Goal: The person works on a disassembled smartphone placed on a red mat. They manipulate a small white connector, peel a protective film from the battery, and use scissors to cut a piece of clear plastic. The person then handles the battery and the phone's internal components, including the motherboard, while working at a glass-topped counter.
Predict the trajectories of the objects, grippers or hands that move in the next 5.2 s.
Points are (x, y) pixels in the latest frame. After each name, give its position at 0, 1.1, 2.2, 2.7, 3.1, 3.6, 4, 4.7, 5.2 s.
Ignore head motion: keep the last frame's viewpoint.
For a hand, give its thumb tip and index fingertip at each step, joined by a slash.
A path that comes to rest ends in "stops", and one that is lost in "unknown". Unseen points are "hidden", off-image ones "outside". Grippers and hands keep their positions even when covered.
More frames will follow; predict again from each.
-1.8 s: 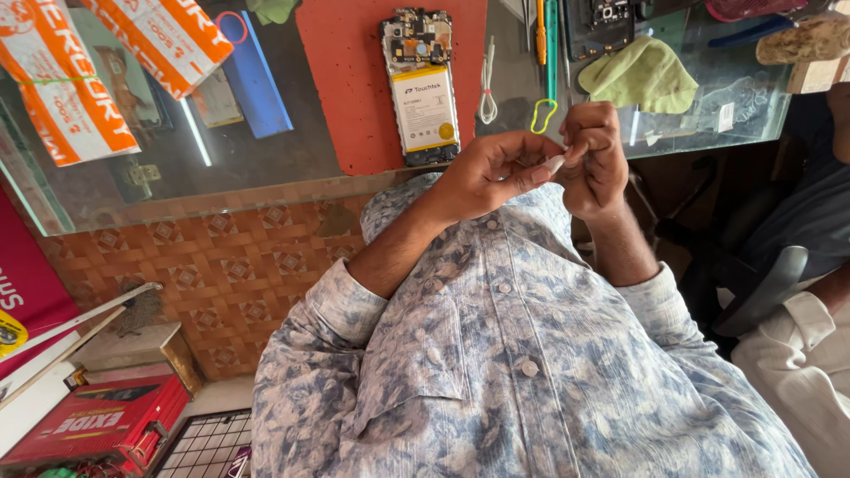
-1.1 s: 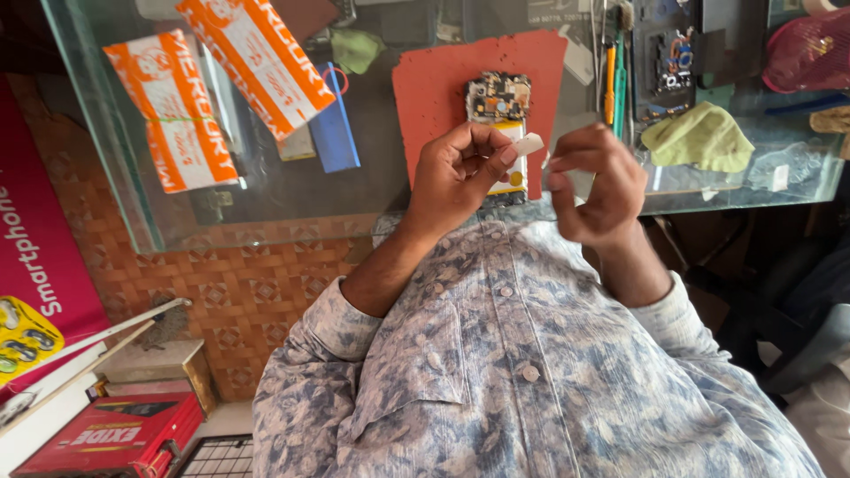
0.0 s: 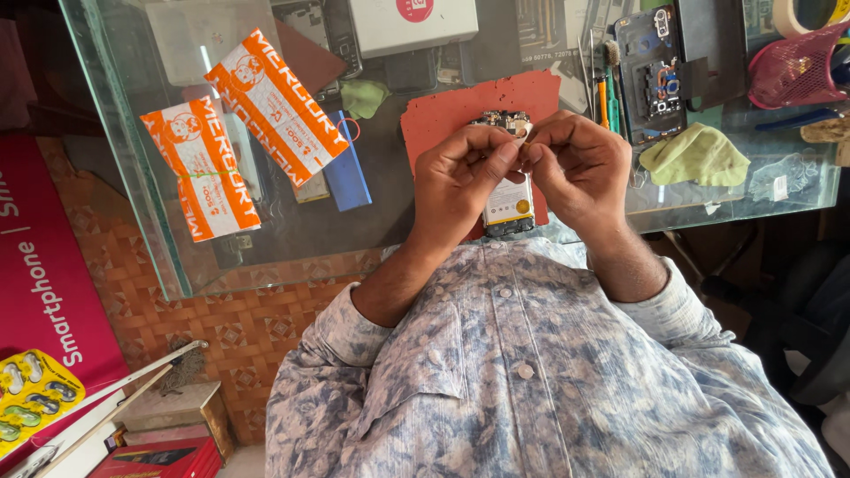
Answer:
small white backing strip: (522, 138) (535, 135) (540, 143) (537, 139) (433, 44) (424, 50) (429, 45) stops
thin orange flex cable: hidden hidden hidden (549, 132) (557, 126) (557, 126) (544, 180) (548, 169) (547, 165)
left hand: (506, 151)/(513, 143) (518, 150)/(521, 135) (524, 144)/(535, 142) (513, 139)/(526, 139) (441, 52)/(433, 42) (469, 99)/(428, 69) (530, 177)/(533, 172) (539, 169)/(532, 170) (543, 171)/(536, 166)
right hand: (533, 145)/(535, 149) (540, 137)/(547, 131) (544, 141)/(554, 132) (562, 125)/(559, 128) (585, 109)/(577, 115) (580, 121)/(575, 124) (535, 185)/(551, 191) (562, 164)/(572, 144) (565, 150)/(572, 139)

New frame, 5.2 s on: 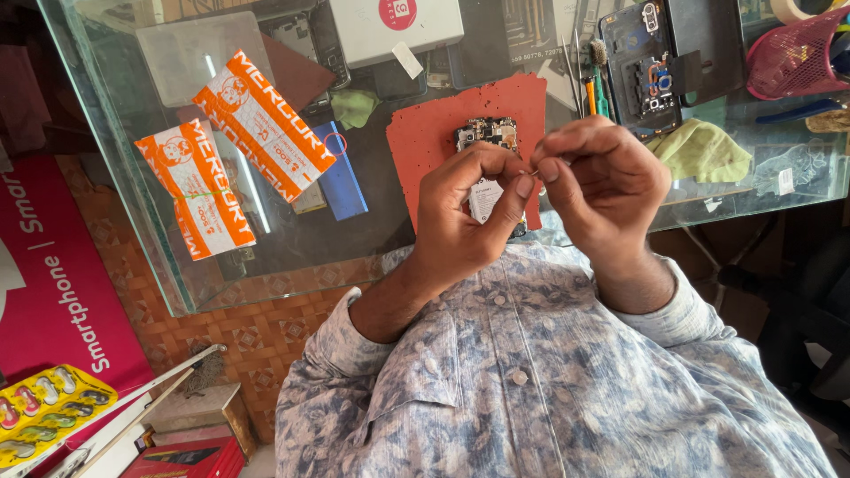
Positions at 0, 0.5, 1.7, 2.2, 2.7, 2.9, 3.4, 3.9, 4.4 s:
left hand: (529, 179)/(522, 175) (520, 173)/(518, 170) (537, 184)/(533, 179) (541, 192)/(536, 180) (540, 195)/(535, 192) (534, 188)/(526, 188) (513, 186)/(509, 185) (527, 199)/(526, 199) (534, 184)/(521, 174)
right hand: (551, 157)/(557, 145) (538, 161)/(542, 160) (548, 164)/(553, 159) (552, 166)/(559, 166) (560, 174)/(573, 171) (586, 156)/(595, 154) (729, 24)/outside (556, 197)/(551, 173) (565, 166)/(568, 168)

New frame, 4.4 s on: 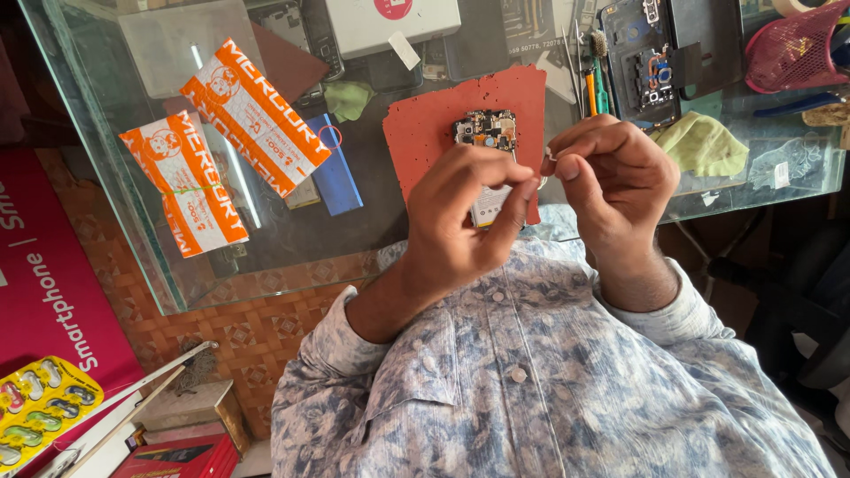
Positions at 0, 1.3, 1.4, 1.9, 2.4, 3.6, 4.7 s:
thin orange flex cable: (545, 170) (544, 179) (545, 179) (546, 178) (527, 178) (471, 170) (468, 167)
left hand: (536, 179)/(522, 168) (497, 133)/(487, 129) (484, 99)/(483, 79) (505, 115)/(507, 88) (517, 176)/(508, 180) (463, 184)/(468, 176) (465, 166)/(466, 177)
right hand: (566, 160)/(568, 163) (559, 176)/(569, 175) (558, 177)/(566, 176) (563, 172)/(570, 173) (524, 193)/(532, 175) (481, 164)/(482, 168) (501, 140)/(507, 106)

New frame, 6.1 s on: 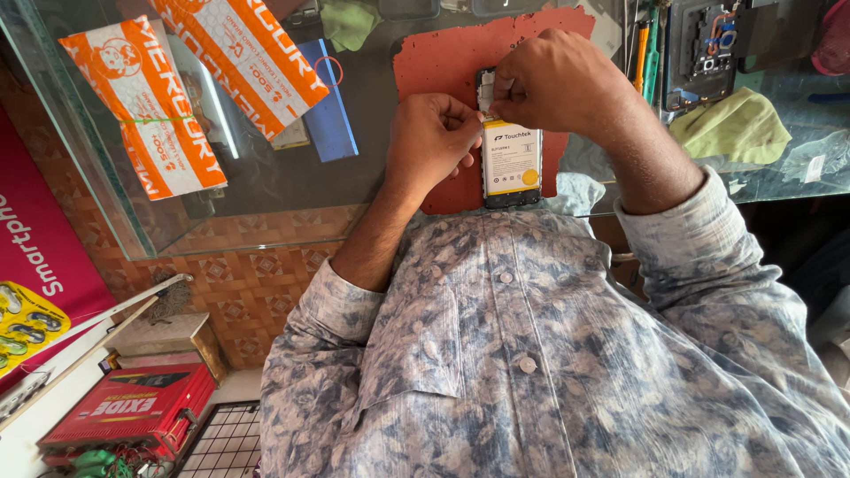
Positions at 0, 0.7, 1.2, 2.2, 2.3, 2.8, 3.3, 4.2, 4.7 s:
phone motherboard: (507, 90) (508, 91) (509, 90) (528, 86) (535, 77) (535, 77) (529, 79) (519, 89) (515, 90)
left hand: (479, 118)/(474, 131) (483, 119)/(476, 130) (477, 114)/(478, 126) (465, 111)/(464, 117) (455, 108)/(456, 106) (477, 122)/(465, 122) stops
right hand: (496, 108)/(510, 99) (495, 113)/(509, 101) (497, 112)/(512, 97) (523, 63)/(566, 75) (510, 125)/(579, 111) (527, 115)/(529, 87) (514, 106)/(508, 89) (493, 102)/(501, 82) (490, 117)/(500, 84)

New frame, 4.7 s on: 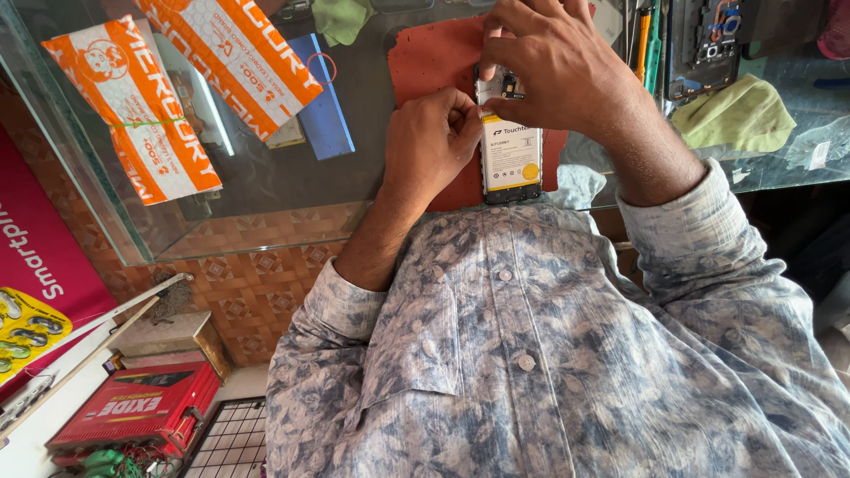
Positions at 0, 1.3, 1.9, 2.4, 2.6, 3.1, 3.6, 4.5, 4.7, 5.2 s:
opened smartphone frame with yellow-white battery: (510, 137) (510, 137) (510, 137) (506, 133) (509, 138) (539, 149) (531, 135) stops
phone motherboard: (514, 84) (536, 77) (516, 78) stops
left hand: (479, 111)/(468, 117) (470, 100)/(476, 117) (461, 94)/(458, 102) (453, 107)/(466, 76) (445, 130)/(488, 91) (472, 137)/(496, 124) (506, 139)/(511, 120) (512, 141)/(521, 126) stops
right hand: (488, 110)/(498, 76) (532, 72)/(531, 62) (498, 177)/(569, 126) (479, 176)/(545, 109) (502, 184)/(547, 118) (557, 172)/(561, 128) (531, 143)/(535, 127) (544, 148)/(540, 137) (551, 128)/(548, 122) (539, 137)/(546, 132)

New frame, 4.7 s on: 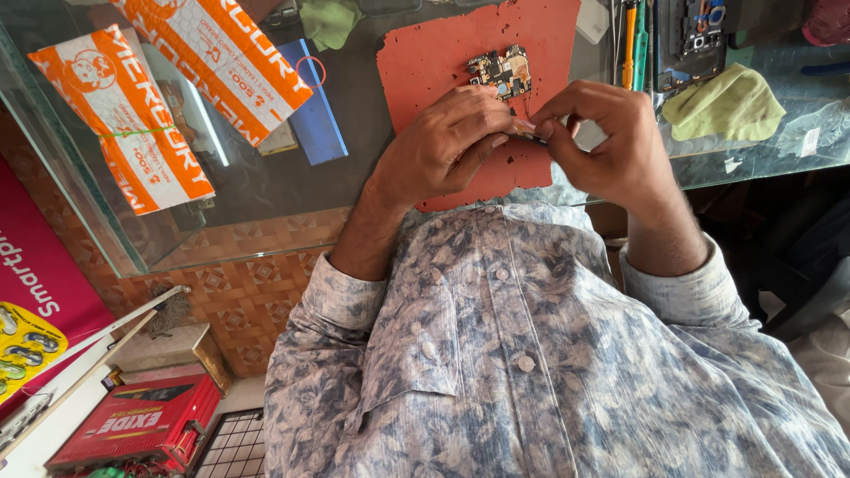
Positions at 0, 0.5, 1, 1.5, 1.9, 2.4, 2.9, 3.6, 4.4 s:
left hand: (505, 139)/(511, 123) (503, 143)/(512, 126) (503, 144)/(512, 130) (500, 142)/(512, 129) (498, 142)/(513, 129) (502, 144)/(508, 132) (498, 144)/(510, 133) (502, 140)/(508, 128) (498, 140)/(498, 111)
right hand: (543, 125)/(539, 119) (531, 134)/(538, 129) (528, 137)/(537, 135) (529, 133)/(543, 137) (533, 137)/(543, 133) (528, 143)/(549, 134) (535, 139)/(541, 135) (530, 141)/(538, 134) (517, 158)/(517, 135)

